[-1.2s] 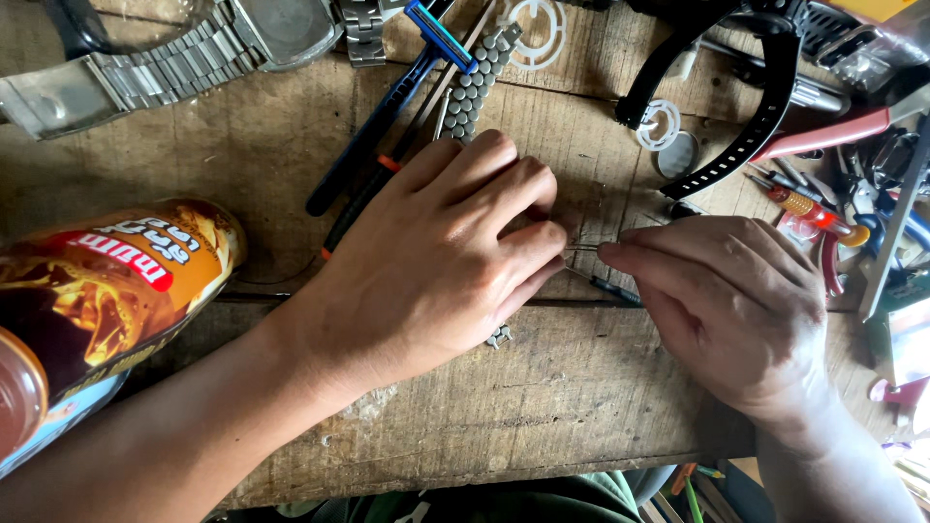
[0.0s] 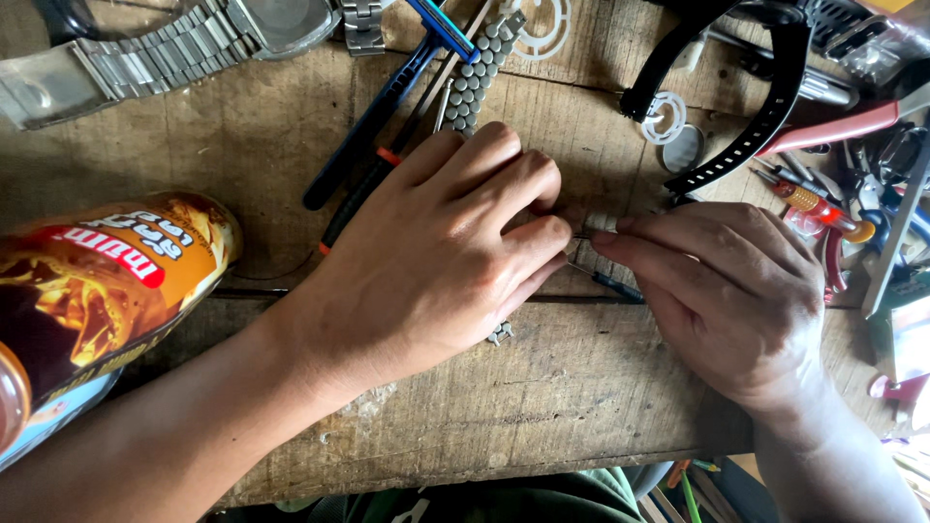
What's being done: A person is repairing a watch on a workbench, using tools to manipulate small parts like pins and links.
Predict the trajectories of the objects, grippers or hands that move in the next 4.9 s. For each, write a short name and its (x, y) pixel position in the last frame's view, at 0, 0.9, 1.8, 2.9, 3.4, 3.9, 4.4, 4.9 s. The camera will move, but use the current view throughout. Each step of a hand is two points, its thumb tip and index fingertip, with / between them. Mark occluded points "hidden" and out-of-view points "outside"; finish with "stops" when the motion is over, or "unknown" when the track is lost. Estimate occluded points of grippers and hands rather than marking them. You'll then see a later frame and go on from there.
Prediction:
thin metal watch pin: (581, 238) (578, 235) (585, 238) (608, 232) (612, 229) (592, 246) hidden hidden
left hand: (556, 245)/(527, 237) (556, 235)/(526, 242) (568, 230)/(528, 244) (566, 238)/(539, 232) (550, 268)/(565, 217) (568, 253)/(546, 222) (557, 255)/(539, 223) (558, 250)/(538, 226)
right hand: (639, 230)/(601, 244) (631, 230)/(597, 238) (631, 233)/(602, 242) (643, 242)/(636, 242) (653, 244)/(638, 239) (631, 260)/(612, 256) (622, 262)/(597, 260) (624, 262)/(593, 254)

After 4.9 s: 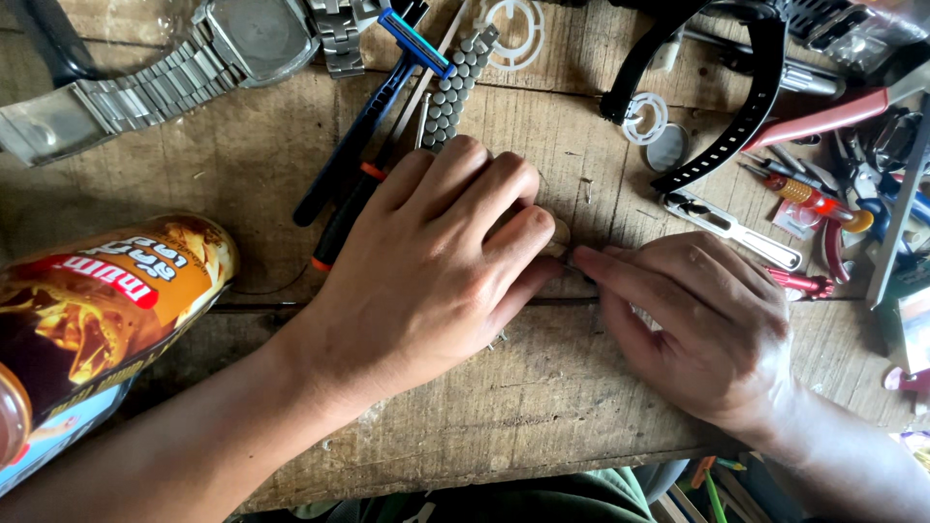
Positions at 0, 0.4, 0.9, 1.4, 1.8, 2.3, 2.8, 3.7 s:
left hand: (545, 253)/(521, 230) (547, 253)/(522, 229) (543, 252)/(518, 233) (540, 245)/(519, 232) (553, 247)/(518, 236) (566, 251)/(523, 240) (556, 249)/(528, 227) (565, 251)/(520, 233)
right hand: (612, 262)/(580, 256) (610, 265)/(581, 259) (603, 267)/(581, 265) (605, 259)/(580, 259) (593, 265)/(581, 259) (615, 261)/(590, 255) (615, 252)/(583, 247) (601, 260)/(574, 252)

